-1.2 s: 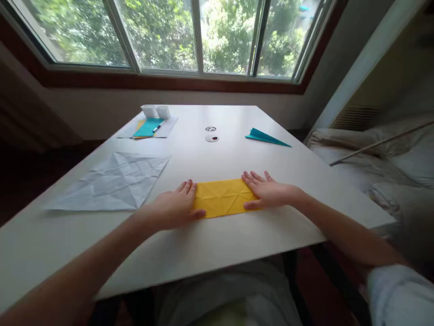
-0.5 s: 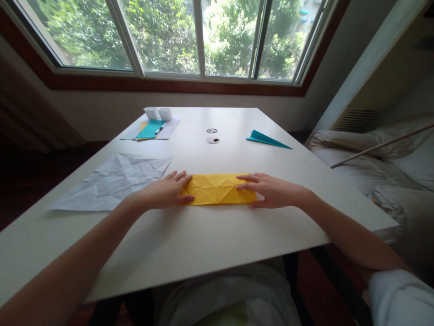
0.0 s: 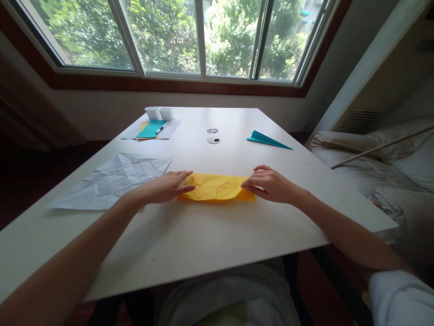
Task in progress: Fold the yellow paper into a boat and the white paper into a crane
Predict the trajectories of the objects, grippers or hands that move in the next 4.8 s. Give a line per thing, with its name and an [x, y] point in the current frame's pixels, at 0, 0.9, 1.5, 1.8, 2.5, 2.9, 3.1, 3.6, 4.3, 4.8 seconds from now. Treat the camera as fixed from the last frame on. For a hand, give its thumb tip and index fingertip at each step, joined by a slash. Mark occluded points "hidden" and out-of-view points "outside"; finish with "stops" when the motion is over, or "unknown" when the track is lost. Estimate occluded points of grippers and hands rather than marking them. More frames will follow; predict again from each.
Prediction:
yellow origami paper: [219, 187] [222, 180] [223, 187] [224, 187] [222, 181] [223, 182] [223, 193] [222, 196] stops
left hand: [194, 188]/[192, 173] [191, 181]/[188, 180] [189, 185]/[190, 178] [189, 183]/[188, 179] [184, 184]/[189, 180] [184, 182]/[186, 181] [181, 186]/[188, 186] [207, 192]/[210, 184] [234, 222]/[225, 186] [231, 225]/[223, 189]
right hand: [248, 187]/[243, 190] [255, 171]/[254, 164] [253, 181]/[252, 174] [254, 179]/[253, 173] [260, 176]/[256, 176] [261, 175]/[257, 176] [263, 176]/[256, 179] [248, 180]/[249, 180] [230, 217]/[226, 183] [232, 219]/[227, 181]

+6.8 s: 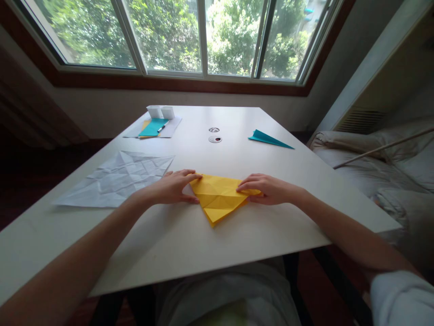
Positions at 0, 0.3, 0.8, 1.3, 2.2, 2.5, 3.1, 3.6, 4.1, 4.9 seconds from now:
yellow origami paper: [219, 196] [224, 194] [229, 185] [227, 185] [219, 190] [220, 190] [221, 186] [223, 180] [223, 193] [223, 196]
left hand: [199, 200]/[202, 177] [197, 194]/[202, 171] [203, 185]/[200, 169] [197, 193]/[203, 182] [195, 184]/[191, 166] [191, 189]/[189, 174] [189, 183]/[193, 172] [190, 179]/[184, 181] [185, 181]/[191, 183] [228, 202]/[225, 186]
right hand: [249, 199]/[237, 194] [250, 183]/[241, 181] [253, 173]/[251, 156] [253, 183]/[243, 177] [254, 188]/[248, 175] [254, 185]/[249, 174] [255, 182]/[253, 172] [257, 176]/[257, 177] [261, 177]/[255, 180] [233, 197]/[227, 183]

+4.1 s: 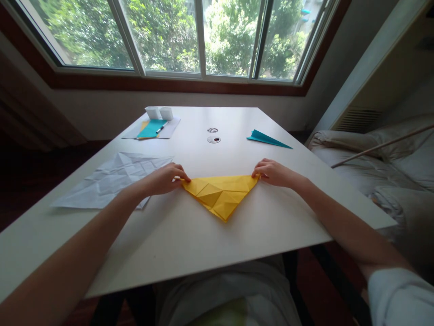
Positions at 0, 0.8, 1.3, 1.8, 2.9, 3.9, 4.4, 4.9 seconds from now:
yellow origami paper: [222, 193] [222, 196] [222, 196] [221, 196] [214, 191] [224, 183] [223, 184] [221, 188]
left hand: [184, 181]/[190, 183] [227, 202]/[224, 185] [221, 208]/[211, 181] [210, 203]/[192, 178] [196, 182]/[198, 172] [197, 186]/[194, 171] [201, 190]/[203, 181] [203, 180]/[204, 176]
right hand: [260, 176]/[253, 179] [232, 196]/[226, 183] [234, 203]/[234, 176] [240, 205]/[243, 174] [247, 195]/[236, 184] [251, 178]/[243, 170] [245, 195]/[241, 181] [245, 187]/[241, 175]

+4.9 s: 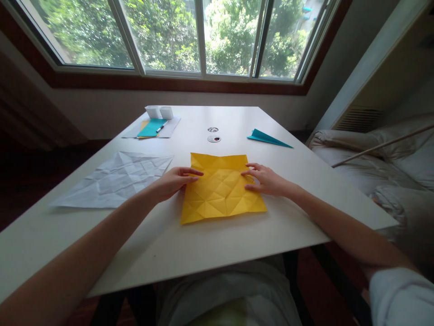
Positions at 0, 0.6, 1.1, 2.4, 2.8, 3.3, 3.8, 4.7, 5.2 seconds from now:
yellow origami paper: [221, 187] [220, 169] [221, 175] [230, 207] [232, 212] [228, 169] [224, 171] [222, 182] [228, 190]
left hand: [202, 180]/[204, 176] [201, 174]/[202, 164] [201, 172]/[202, 164] [207, 188]/[211, 179] [204, 174]/[210, 165] [187, 152]/[195, 153] [200, 171]/[201, 162] [205, 172]/[202, 171] [211, 173]/[209, 174]
right hand: [245, 187]/[242, 175] [250, 169]/[247, 150] [251, 168]/[246, 161] [253, 168]/[243, 164] [252, 177]/[243, 173] [256, 163]/[252, 156] [253, 165]/[249, 158] [245, 174]/[244, 171] [247, 187]/[239, 187]

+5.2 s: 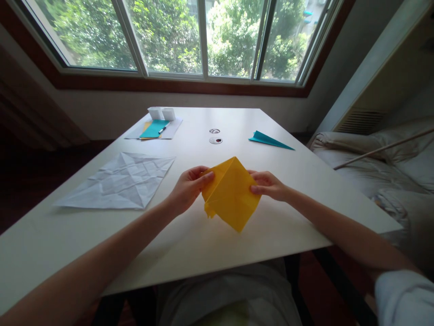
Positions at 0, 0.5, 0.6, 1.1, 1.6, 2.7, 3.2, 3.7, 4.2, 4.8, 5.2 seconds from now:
yellow origami paper: [232, 192] [232, 185] [233, 185] [231, 193] [231, 193] [230, 204] [223, 190] [233, 199] [229, 190] stops
left hand: [215, 174]/[213, 176] [211, 168]/[221, 183] [215, 172]/[224, 187] [214, 171]/[219, 183] [215, 189]/[220, 190] [222, 209]/[228, 189] [216, 192]/[219, 183] [222, 208]/[231, 208] [222, 205]/[229, 199] [217, 198]/[210, 203] [213, 191]/[212, 186]
right hand: [251, 189]/[243, 190] [244, 181]/[243, 180] [243, 184]/[242, 178] [239, 193]/[235, 178] [240, 192]/[235, 187] [240, 215]/[230, 194] [239, 203]/[233, 200] [240, 195]/[232, 185] [240, 193]/[234, 192] [243, 190]/[247, 191] [241, 193]/[239, 179]

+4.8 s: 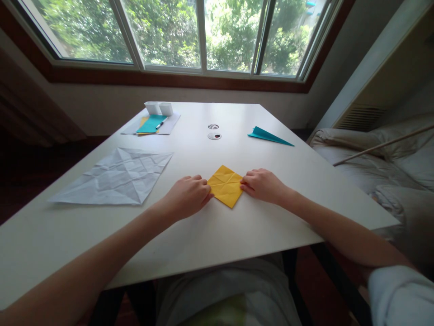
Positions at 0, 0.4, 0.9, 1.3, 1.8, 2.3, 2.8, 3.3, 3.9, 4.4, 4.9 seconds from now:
left hand: [213, 194]/[207, 199] [210, 187]/[209, 181] [210, 186]/[209, 181] [209, 186]/[209, 180] [206, 189]/[208, 191] [216, 192]/[216, 190] [225, 203]/[228, 196] [220, 199]/[209, 197] [208, 182]/[201, 186] [209, 188]/[204, 188] [215, 179]/[207, 179]
right hand: [241, 186]/[245, 187] [239, 189]/[237, 175] [240, 187]/[238, 176] [241, 188]/[239, 175] [243, 187]/[242, 186] [239, 190]/[239, 188] [232, 199]/[227, 189] [241, 190]/[243, 191] [245, 190]/[250, 190] [242, 188]/[247, 186] [240, 184]/[240, 178]

